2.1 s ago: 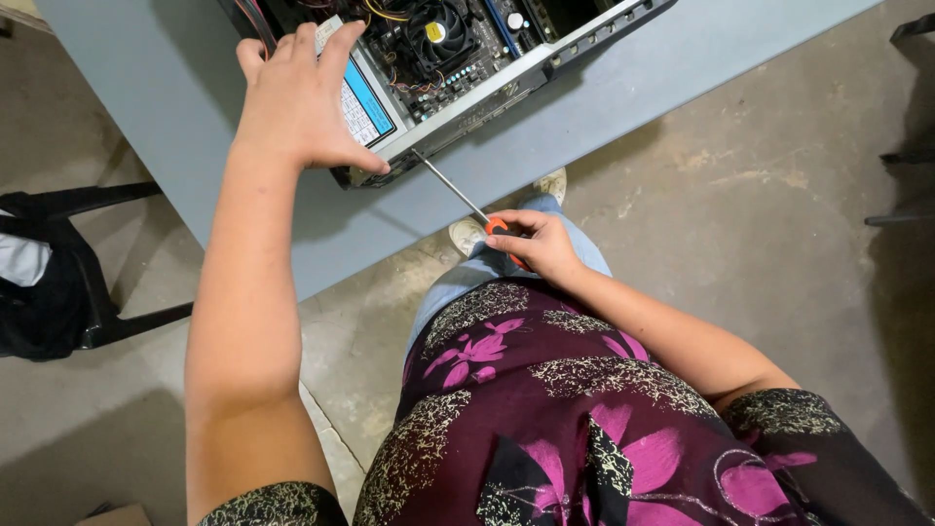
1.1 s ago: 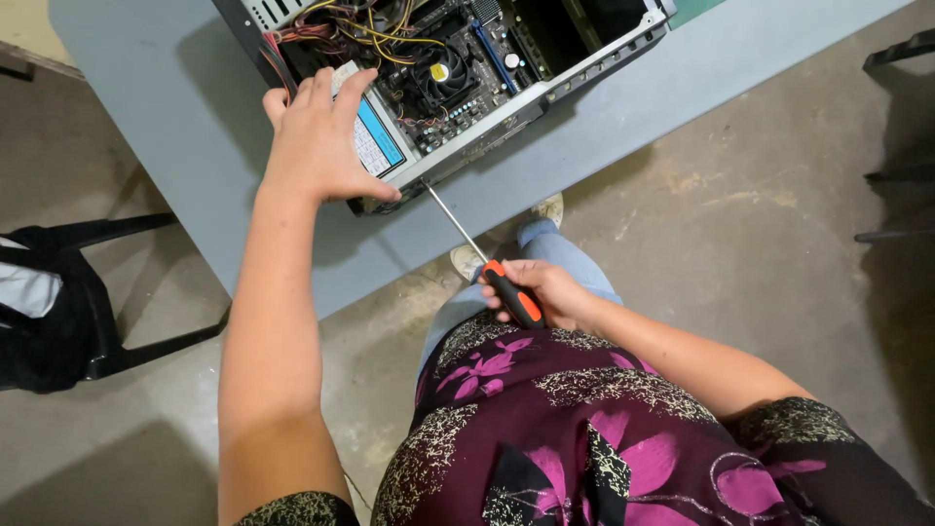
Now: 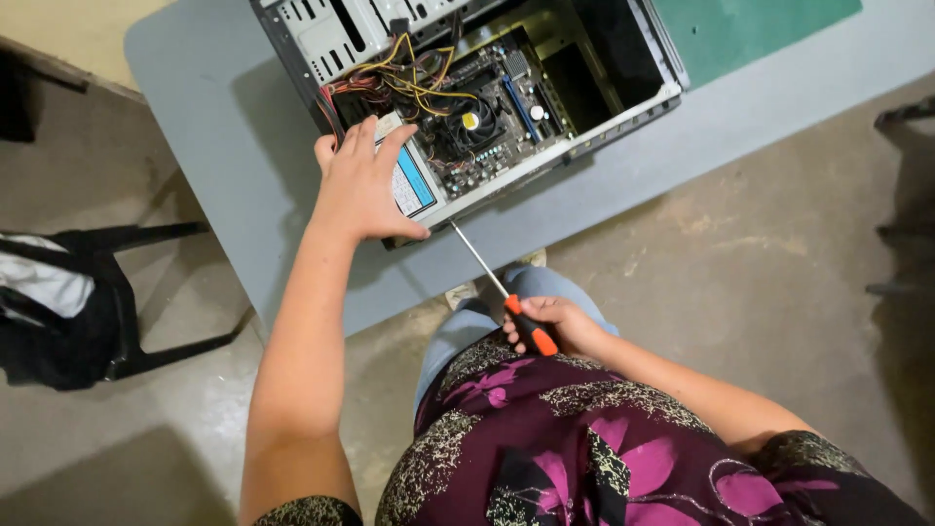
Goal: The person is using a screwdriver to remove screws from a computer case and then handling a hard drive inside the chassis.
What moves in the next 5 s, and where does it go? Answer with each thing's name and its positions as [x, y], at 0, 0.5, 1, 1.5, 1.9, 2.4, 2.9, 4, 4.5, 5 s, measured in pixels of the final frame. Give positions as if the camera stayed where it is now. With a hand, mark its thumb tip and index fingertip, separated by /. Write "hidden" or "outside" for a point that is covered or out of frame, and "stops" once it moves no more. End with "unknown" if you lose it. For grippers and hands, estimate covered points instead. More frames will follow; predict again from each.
right hand: [516, 303]/[509, 314] [504, 325]/[501, 318] [496, 320]/[498, 320] [507, 312]/[502, 319] [505, 314]/[505, 314] [504, 317]/[509, 313] [500, 319]/[505, 309] [507, 308]/[504, 313] stops

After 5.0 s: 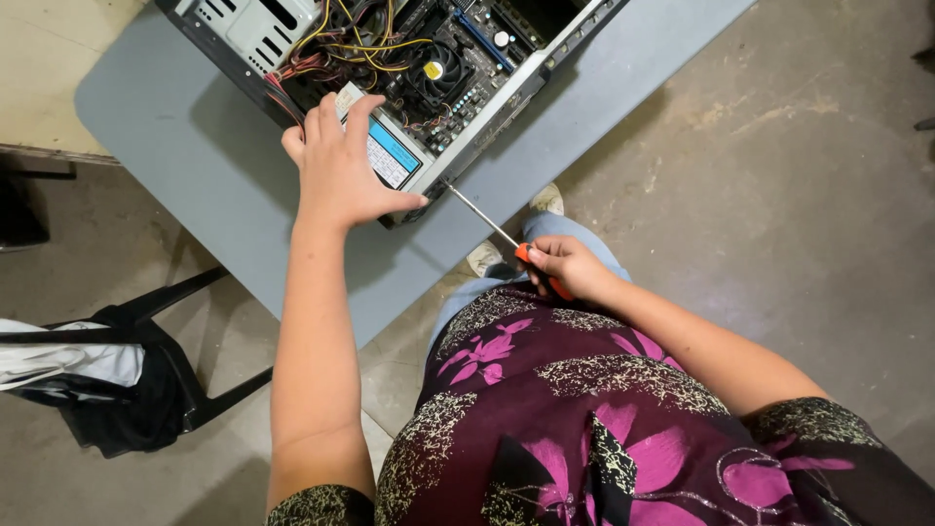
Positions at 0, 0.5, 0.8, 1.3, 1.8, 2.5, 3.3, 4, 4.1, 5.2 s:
orange and black screwdriver: [519, 247] [519, 247] [554, 220] outside outside outside outside [538, 157] [530, 173] [486, 183]
small metal screw: hidden hidden hidden hidden outside outside outside [458, 227] [452, 240] [413, 243]
left hand: [424, 206]/[380, 101] [424, 205]/[382, 105] [425, 205]/[371, 100] [397, 120]/[339, 81] [389, 111]/[339, 100] [391, 112]/[339, 101] [392, 118]/[343, 94] [378, 111]/[342, 100] [374, 112]/[342, 103] [372, 118]/[343, 111]
right hand: [527, 254]/[529, 269] [532, 251]/[522, 270] [567, 227]/[567, 238] outside outside outside outside [556, 153]/[545, 133] [545, 165]/[539, 152] [490, 151]/[503, 162]

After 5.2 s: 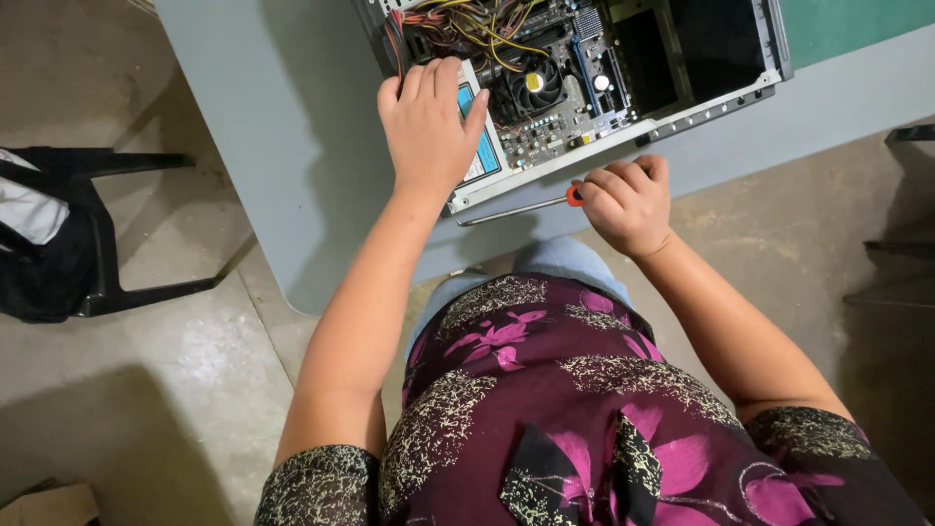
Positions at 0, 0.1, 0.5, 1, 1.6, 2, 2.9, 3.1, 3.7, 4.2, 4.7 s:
small metal screw: [460, 225] [461, 224] [466, 217] [466, 216] [464, 215] [466, 212] [462, 214] [460, 213] [461, 209] [450, 201] [451, 205]
left hand: [482, 91]/[457, 71] [484, 91]/[457, 71] [488, 91]/[460, 69] [490, 90]/[462, 67] [489, 90]/[463, 67] [490, 91]/[463, 68] [401, 192]/[408, 215] [450, 226]/[461, 228] [452, 210]/[453, 215] [448, 203]/[452, 207] [450, 202]/[442, 207]
right hand: [577, 173]/[585, 188] [586, 178]/[584, 191] [583, 182]/[594, 196] [582, 184]/[593, 198] [585, 193]/[590, 209] [590, 190]/[593, 206] [588, 203]/[580, 205] [584, 199]/[580, 202] [577, 194]/[581, 202] [573, 201]/[576, 193] [568, 206]/[572, 191]

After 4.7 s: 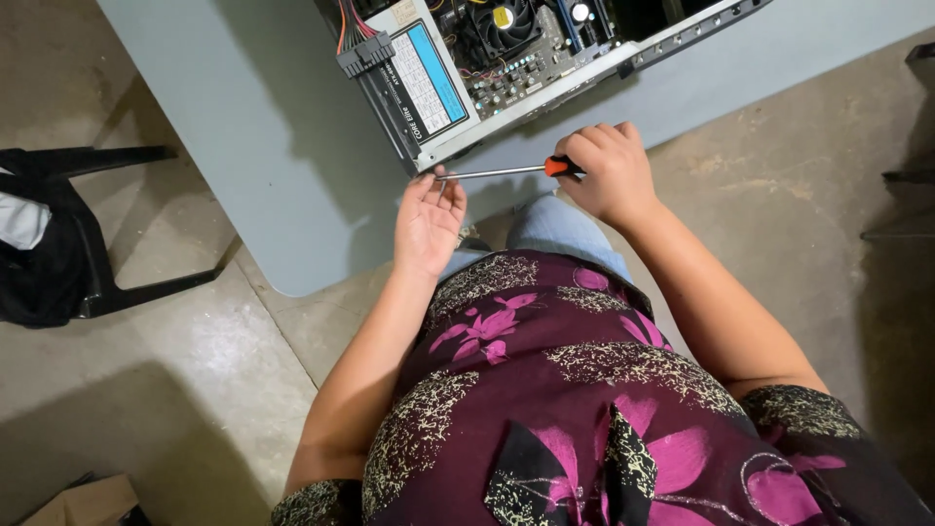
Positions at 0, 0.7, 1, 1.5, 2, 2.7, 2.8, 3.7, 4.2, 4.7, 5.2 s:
orange and black screwdriver: [539, 168] [566, 182] [555, 197] [538, 208] [537, 211] [527, 216] [525, 217] [513, 225] [504, 222] [508, 215] [503, 229]
small metal screw: [437, 178] hidden hidden hidden [443, 208] [437, 193] [451, 183] [437, 154] [433, 149] [437, 146] [442, 147]
left hand: [433, 176]/[425, 182] [426, 199]/[420, 196] [439, 180]/[423, 190] [445, 208]/[445, 208] [441, 209]/[442, 212] [422, 185]/[446, 182] [424, 184]/[448, 178] [482, 32]/outside [474, 16]/outside [471, 15]/[433, 7] [478, 19]/outside
right hand: [562, 170]/[564, 153] [584, 184]/[591, 171] [571, 197]/[577, 187] [554, 215]/[560, 203] [556, 211]/[561, 202] [540, 235]/[546, 213] [533, 242]/[540, 219] [513, 248]/[528, 237] [501, 245]/[515, 232] [507, 238]/[520, 226] [511, 240]/[501, 249]

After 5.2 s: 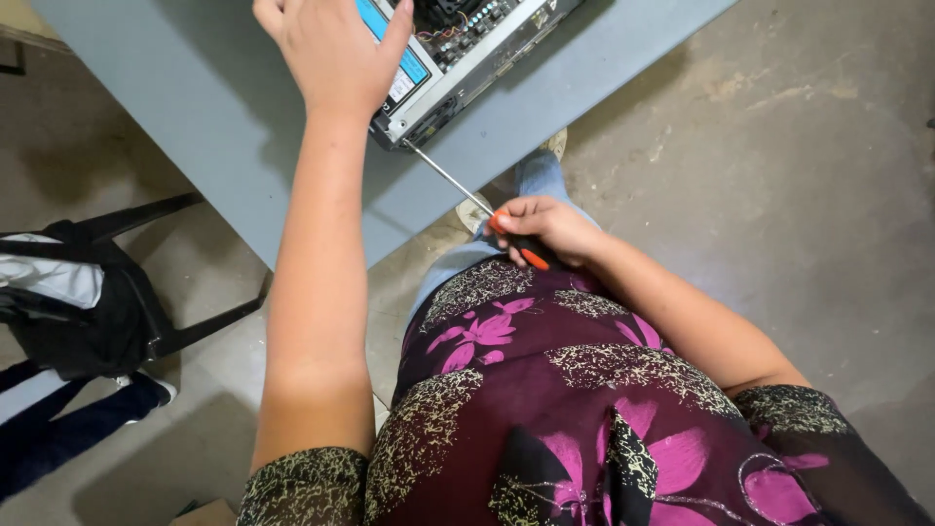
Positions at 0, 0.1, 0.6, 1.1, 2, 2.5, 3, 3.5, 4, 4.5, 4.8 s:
orange and black screwdriver: [488, 213] [492, 214] [492, 218] [495, 217] [501, 217] [493, 239] [494, 227] [495, 218] [487, 224] [488, 236] [491, 233]
left hand: outside outside [409, 2]/outside [410, 8]/outside [408, 15]/outside [399, 15]/outside [405, 14]/outside [407, 20]/outside [400, 15]/outside stops
right hand: [498, 224]/[490, 235] [495, 242]/[502, 236] [499, 230]/[513, 236] [510, 220]/[497, 237] [505, 205]/[498, 240] [502, 231]/[498, 262] [494, 234]/[502, 254] [498, 223]/[499, 240] [488, 231]/[487, 246] [484, 252]/[491, 257] [495, 229]/[480, 258]

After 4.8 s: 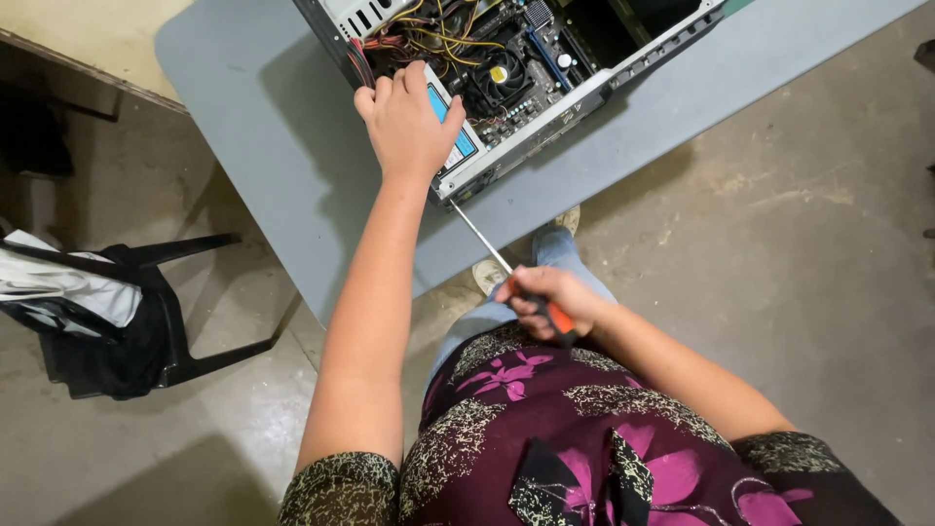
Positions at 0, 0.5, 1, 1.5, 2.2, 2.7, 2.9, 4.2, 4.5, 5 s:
right hand: [517, 273]/[501, 299] [510, 278]/[500, 296] [513, 275]/[502, 286] [527, 259]/[537, 284] [517, 284]/[509, 299] [510, 278]/[514, 289] [507, 276]/[498, 293] [522, 272]/[508, 289] [521, 294]/[525, 301] [515, 288]/[523, 305]

